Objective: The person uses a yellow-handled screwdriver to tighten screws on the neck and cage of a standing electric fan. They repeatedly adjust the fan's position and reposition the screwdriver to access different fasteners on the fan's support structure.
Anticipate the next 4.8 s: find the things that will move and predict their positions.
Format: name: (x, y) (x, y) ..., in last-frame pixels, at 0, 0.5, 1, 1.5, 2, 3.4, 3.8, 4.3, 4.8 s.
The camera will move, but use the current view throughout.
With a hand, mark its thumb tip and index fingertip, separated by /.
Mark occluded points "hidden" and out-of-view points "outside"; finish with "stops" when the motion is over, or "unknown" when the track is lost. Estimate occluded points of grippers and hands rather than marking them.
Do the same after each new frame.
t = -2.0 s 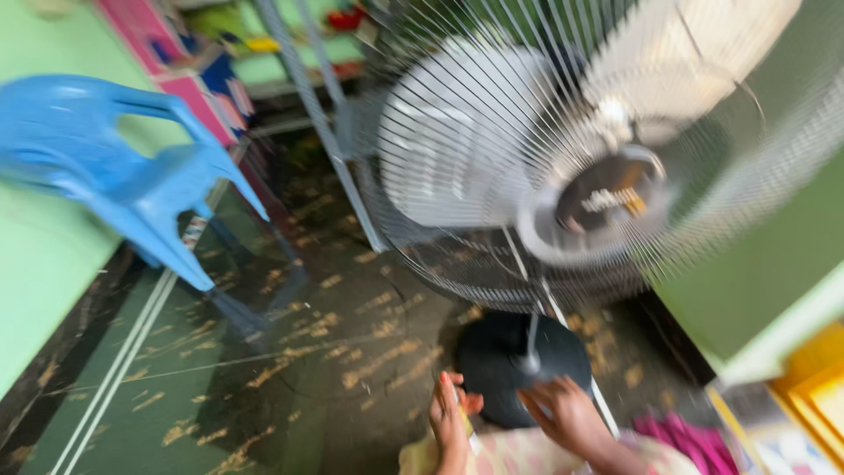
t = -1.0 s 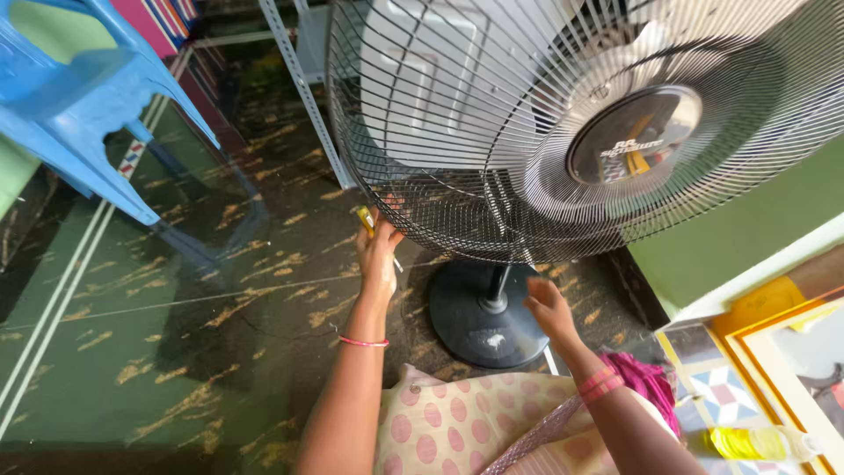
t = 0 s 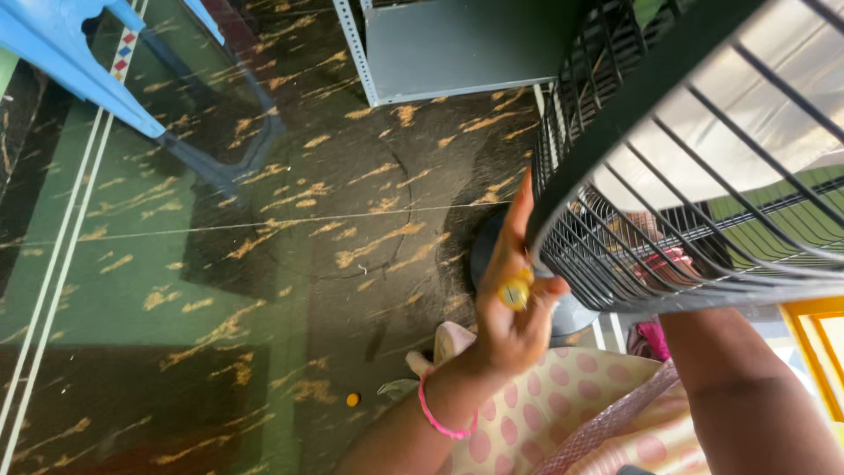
yellow-handled screwdriver: (516, 292) (514, 309) (513, 321) hidden hidden hidden hidden hidden hidden
black standing electric fan: (699, 172) outside outside outside outside outside hidden hidden hidden
left hand: (566, 270)/(548, 200) (577, 267)/(570, 231) (568, 307)/(545, 254) unknown
right hand: (613, 169)/(645, 162) (626, 165)/(641, 154) (658, 281)/(649, 270) outside unknown

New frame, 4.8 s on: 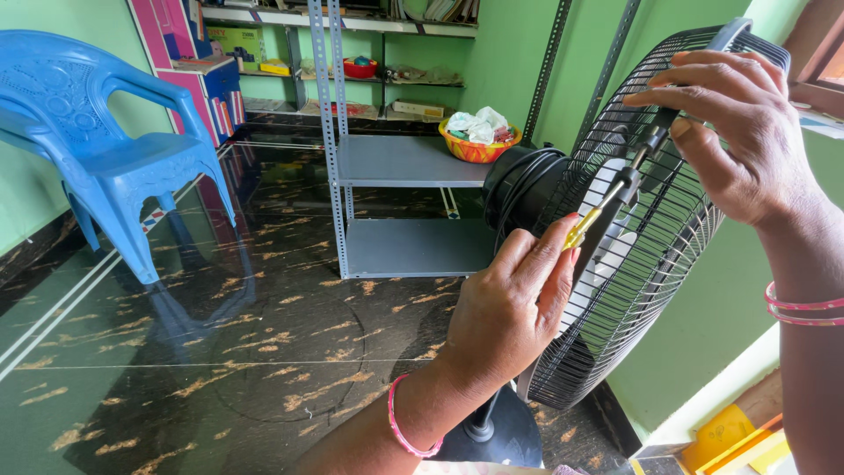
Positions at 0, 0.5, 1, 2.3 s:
left hand: (572, 261)/(574, 211) (559, 245)/(570, 218) (573, 258)/(572, 213) (569, 261)/(583, 220)
right hand: (677, 122)/(641, 98) (675, 123)/(639, 99) (679, 127)/(641, 98) (702, 140)/(657, 101)

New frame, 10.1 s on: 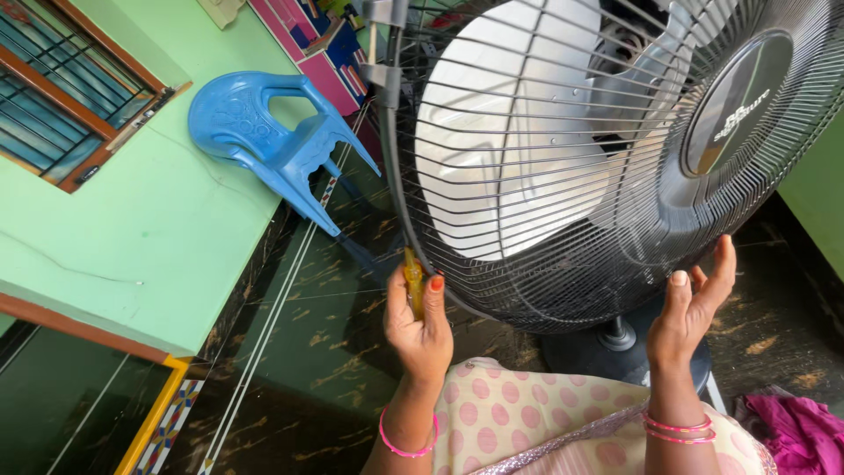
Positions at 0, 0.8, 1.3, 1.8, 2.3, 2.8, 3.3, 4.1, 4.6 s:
yellow-handled screwdriver: (413, 272) (423, 278) (394, 253) (367, 154) (363, 170) (347, 155) (404, 155) (414, 122) (410, 120)
black standing electric fan: (607, 125) (617, 125) (618, 100) (612, 91) (503, 84) (503, 84) (512, 58) (606, 46) (608, 41)
left hand: (436, 277)/(421, 258) (449, 283)/(429, 264) (397, 276)/(404, 249) (370, 181)/(348, 142) (372, 188)/(351, 156) (370, 181)/(274, 123) (442, 266)/(364, 201) (499, 283)/(452, 221) (499, 282)/(453, 220)
right hand: (678, 274)/(730, 243) (709, 263)/(743, 238) (697, 257)/(731, 237) (683, 265)/(719, 243) (723, 294)/(735, 277) (405, 196)/(340, 175) (420, 179)/(388, 163) (434, 144)/(399, 128) (426, 140)/(400, 131)

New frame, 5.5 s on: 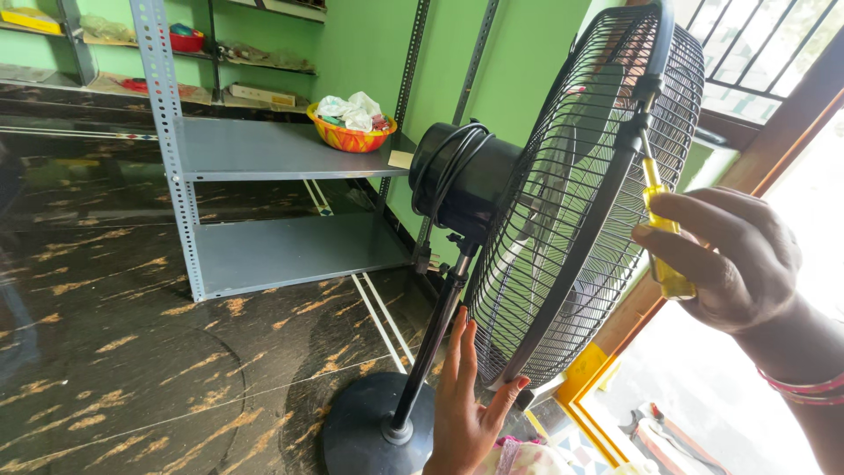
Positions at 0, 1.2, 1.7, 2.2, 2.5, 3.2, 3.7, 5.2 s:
yellow-handled screwdriver: (658, 214) (654, 174) (602, 220) (612, 230) (609, 230) (611, 228) (624, 229) (602, 232)
black standing electric fan: (580, 205) (555, 218) (561, 208) (561, 208) (561, 208) (563, 214) (559, 217) (554, 219)
left hand: (525, 382)/(470, 322) (514, 385)/(464, 326) (512, 379)/(452, 314) (561, 299)/(593, 262) (569, 304)/(589, 254) (596, 279)/(589, 238) (607, 277)/(599, 238) (579, 284)/(576, 239)
right hand: (636, 233)/(640, 229) (644, 262)/(633, 233) (588, 271)/(557, 274) (586, 276)/(643, 233) (661, 194)/(681, 143) (667, 197)/(668, 143) (654, 197)/(659, 144) (659, 209)/(669, 148)

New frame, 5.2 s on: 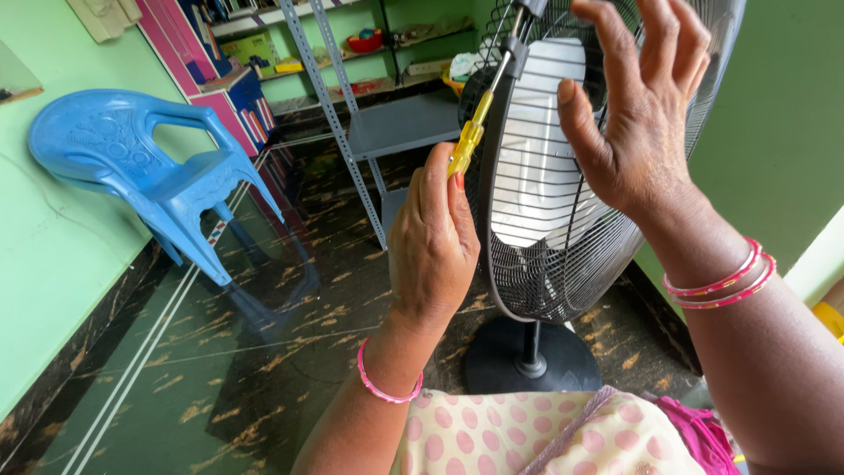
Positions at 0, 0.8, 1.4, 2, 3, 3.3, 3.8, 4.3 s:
black standing electric fan: (587, 119) (589, 127) (592, 123) (595, 119) (603, 122) stops
left hand: (458, 178)/(444, 141) (453, 177)/(442, 140) (450, 177)/(437, 140) (454, 169)/(436, 135) (462, 155)/(433, 143) (473, 151)/(455, 170) (491, 150)/(459, 148) (480, 142)/(450, 134)
right hand: (562, 89)/(581, 15) (563, 93)/(587, 19) (563, 93)/(597, 13) (565, 88)/(594, 7) (575, 88)/(587, 10) (574, 86)/(586, 11) (572, 84)/(584, 11) (557, 68)/outside

